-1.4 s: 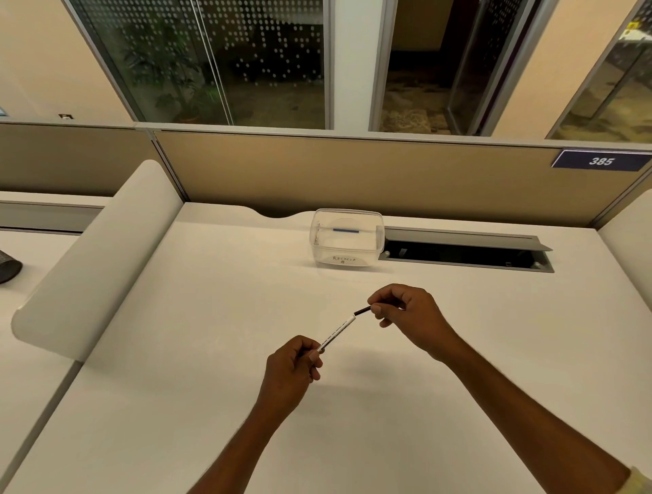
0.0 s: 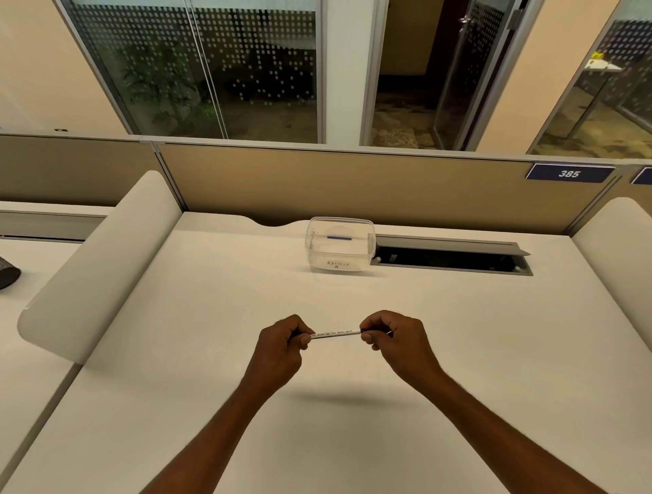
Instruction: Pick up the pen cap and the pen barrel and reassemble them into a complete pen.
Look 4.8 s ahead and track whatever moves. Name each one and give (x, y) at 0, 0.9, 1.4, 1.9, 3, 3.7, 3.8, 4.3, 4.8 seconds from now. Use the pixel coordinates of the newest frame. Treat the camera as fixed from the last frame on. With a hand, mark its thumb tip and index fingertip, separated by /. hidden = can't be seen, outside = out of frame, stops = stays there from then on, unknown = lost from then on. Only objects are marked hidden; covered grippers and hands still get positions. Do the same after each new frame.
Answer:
white pen barrel: (332, 334) (345, 335) (340, 332) (341, 328) (342, 332) (344, 332) (345, 331) (353, 317) (356, 297)
small black pen cap: (370, 330) hidden hidden (378, 329) hidden (378, 336) (380, 335) (385, 318) (392, 300)
left hand: (298, 338)/(308, 342) (303, 334)/(315, 336) (301, 331)/(309, 336) (300, 329)/(310, 334) (298, 334)/(311, 338) (298, 335)/(314, 334) (301, 333)/(316, 333) (326, 318)/(331, 316) (322, 304)/(325, 296)
right hand: (370, 337)/(363, 332) (381, 332)/(378, 348) (378, 335)/(377, 342) (381, 333)/(377, 334) (385, 334)/(382, 339) (377, 352)/(373, 333) (374, 349)/(372, 329) (384, 324)/(380, 318) (389, 306)/(386, 299)

